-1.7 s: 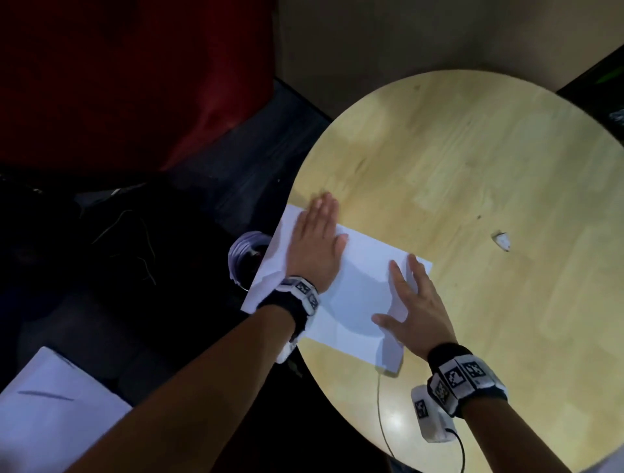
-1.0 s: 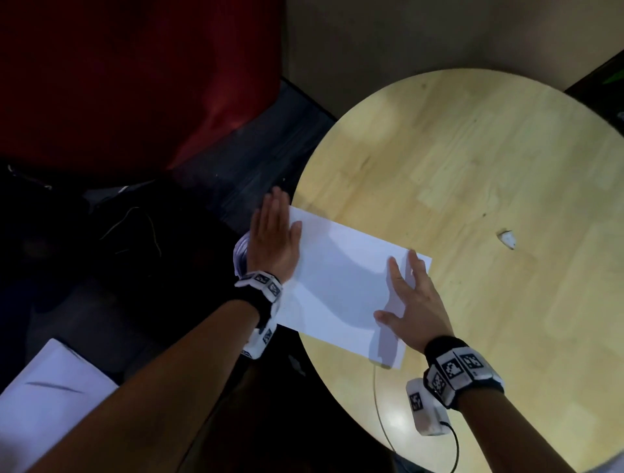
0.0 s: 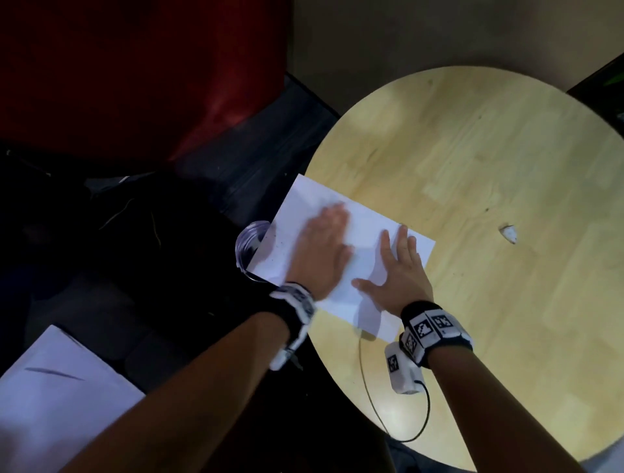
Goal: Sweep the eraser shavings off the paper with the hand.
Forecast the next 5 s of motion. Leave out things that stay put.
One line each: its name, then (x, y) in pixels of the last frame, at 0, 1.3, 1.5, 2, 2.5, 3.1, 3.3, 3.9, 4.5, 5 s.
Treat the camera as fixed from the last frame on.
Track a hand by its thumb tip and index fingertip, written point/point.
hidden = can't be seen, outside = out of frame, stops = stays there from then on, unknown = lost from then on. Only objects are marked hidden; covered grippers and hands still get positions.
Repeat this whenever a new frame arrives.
left hand: (348, 244)/(342, 211) (289, 227)/(273, 198) (333, 259)/(334, 232) (367, 271)/(373, 241) (354, 271)/(356, 238) (327, 200)/(320, 172) (417, 262)/(423, 235) (404, 220)/(406, 196) (315, 201)/(303, 177) (314, 250)/(310, 218)
right hand: (356, 278)/(388, 230) (391, 300)/(415, 241) (394, 303)/(417, 243) (394, 304)/(417, 243) (394, 302)/(417, 242) (395, 302)/(428, 234) (395, 303)/(442, 234) (394, 302)/(443, 235) (394, 302)/(435, 232) (393, 302)/(420, 236)

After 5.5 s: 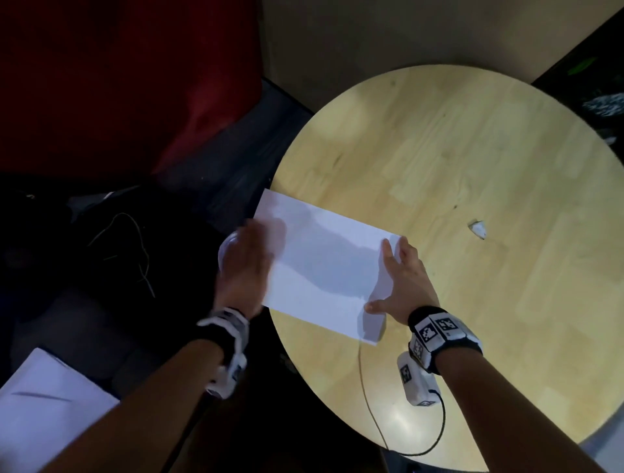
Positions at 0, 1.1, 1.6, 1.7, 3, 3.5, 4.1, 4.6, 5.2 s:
left hand: (255, 259)/(252, 236) (290, 208)/(276, 179) (279, 214)/(263, 188) (345, 246)/(339, 212) (299, 212)/(293, 184) (246, 227)/(220, 208) (299, 228)/(281, 203) (359, 251)/(360, 221) (313, 248)/(313, 219)
right hand: (366, 304)/(388, 237) (367, 303)/(388, 233) (368, 303)/(388, 233) (368, 304)/(386, 234) (376, 304)/(401, 222) (374, 302)/(387, 226) (375, 301)/(388, 225) (377, 307)/(400, 230) (376, 311)/(397, 228)

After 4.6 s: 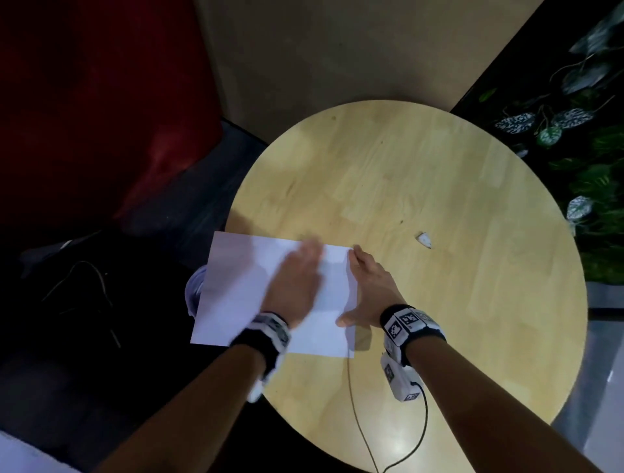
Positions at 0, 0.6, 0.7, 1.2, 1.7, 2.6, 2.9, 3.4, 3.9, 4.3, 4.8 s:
white sheet of paper: (279, 295) (274, 287) (273, 288) (273, 287) (275, 287) (272, 287) (272, 288) (301, 290) (382, 319) (388, 304) (393, 300)
left hand: (316, 272)/(314, 243) (273, 273)/(271, 246) (231, 256)/(214, 236) (205, 288)/(193, 260) (206, 269)/(190, 244) (302, 267)/(299, 242) (252, 249)/(239, 226) (265, 314)/(243, 283) (362, 338)/(370, 275) (357, 308)/(391, 255) (365, 295)/(372, 251)
right hand: (339, 324)/(353, 248) (339, 329)/(350, 246) (337, 329)/(347, 247) (337, 330)/(347, 247) (338, 329)/(347, 247) (339, 331)/(347, 248) (338, 330)/(346, 248) (345, 345)/(376, 275) (426, 344)/(435, 322) (411, 328)/(427, 281) (413, 321)/(432, 270)

